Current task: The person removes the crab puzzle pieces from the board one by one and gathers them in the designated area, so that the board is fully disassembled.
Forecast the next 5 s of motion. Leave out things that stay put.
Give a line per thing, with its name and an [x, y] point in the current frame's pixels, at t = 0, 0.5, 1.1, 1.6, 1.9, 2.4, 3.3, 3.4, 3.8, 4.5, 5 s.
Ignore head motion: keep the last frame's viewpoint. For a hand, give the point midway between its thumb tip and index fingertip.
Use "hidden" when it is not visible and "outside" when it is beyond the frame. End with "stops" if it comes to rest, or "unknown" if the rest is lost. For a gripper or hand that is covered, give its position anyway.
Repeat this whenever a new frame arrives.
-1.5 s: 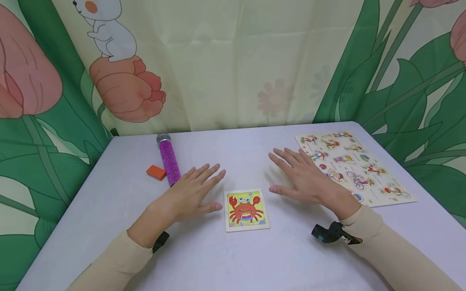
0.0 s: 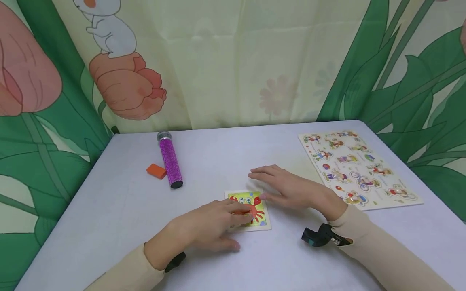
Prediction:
right hand: [257, 188] [252, 184] [241, 188] [238, 194] [237, 196] [235, 196] [240, 196] [242, 195] [240, 195] stops

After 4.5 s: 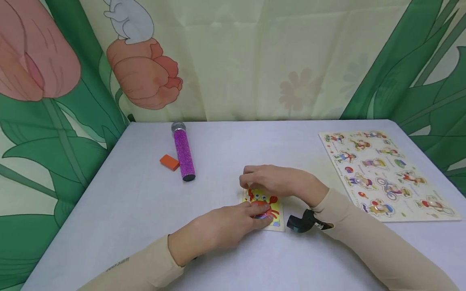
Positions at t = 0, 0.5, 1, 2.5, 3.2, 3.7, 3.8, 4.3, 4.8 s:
yellow puzzle piece with red claw: [249, 195] [250, 195] [250, 194] [251, 193] [252, 192] [252, 193] [251, 192] [248, 185] [270, 176]
right hand: [251, 192] [250, 191] [250, 191] [251, 188] [250, 188] [252, 188] [250, 187] [251, 180] [269, 170]

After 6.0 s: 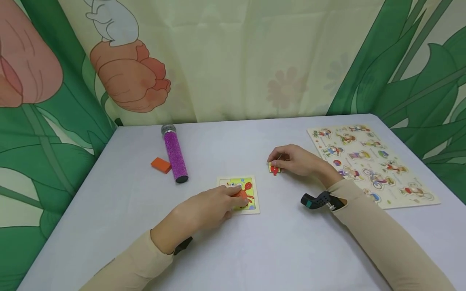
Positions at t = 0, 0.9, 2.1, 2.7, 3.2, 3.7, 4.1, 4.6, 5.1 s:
right hand: [274, 164] [272, 168] [258, 168] [243, 169] [238, 175] [236, 180] stops

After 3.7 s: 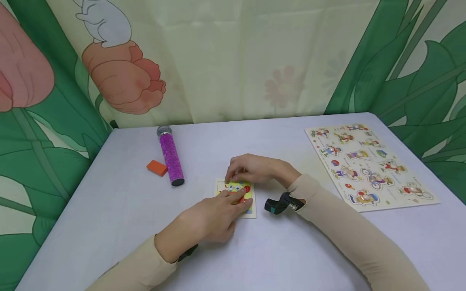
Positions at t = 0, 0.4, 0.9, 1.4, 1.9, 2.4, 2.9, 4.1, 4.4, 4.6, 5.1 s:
yellow puzzle piece with crab eyes: [235, 186] [234, 187] [235, 185] [235, 185] [237, 180] [246, 177] [258, 173] [287, 172] stops
right hand: [232, 182] [232, 184] [234, 182] [233, 181] [236, 176] [245, 174] [257, 169] [287, 167] stops

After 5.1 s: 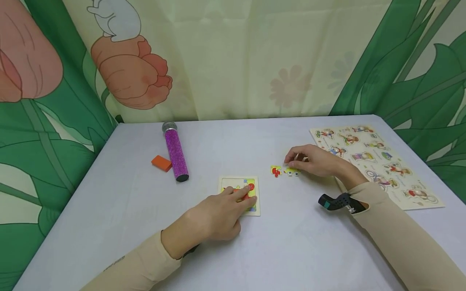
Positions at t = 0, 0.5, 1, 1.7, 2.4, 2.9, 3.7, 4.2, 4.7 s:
right hand: [291, 166] [288, 164] [277, 164] [260, 170] [247, 178] [245, 184] [249, 184] [249, 183] [251, 181]

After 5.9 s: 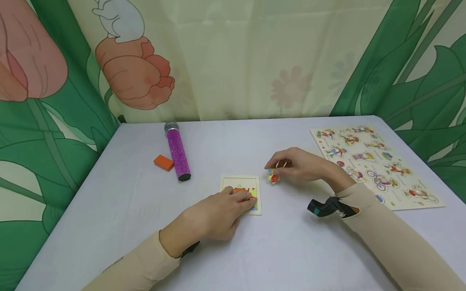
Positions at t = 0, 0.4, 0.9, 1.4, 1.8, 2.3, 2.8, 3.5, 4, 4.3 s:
puzzle piece with red claw and blue patch: [273, 176] [287, 173] [302, 171] [311, 171] [310, 171] [311, 172] [311, 173] [311, 173] [311, 173] hidden
left hand: [250, 211] [250, 212] [250, 211] [250, 211] [250, 212] [250, 212] [250, 217] [255, 222] stops
right hand: [273, 173] [288, 170] [300, 167] [310, 167] [308, 168] [310, 169] [304, 168] [274, 166] [262, 167] [253, 169]

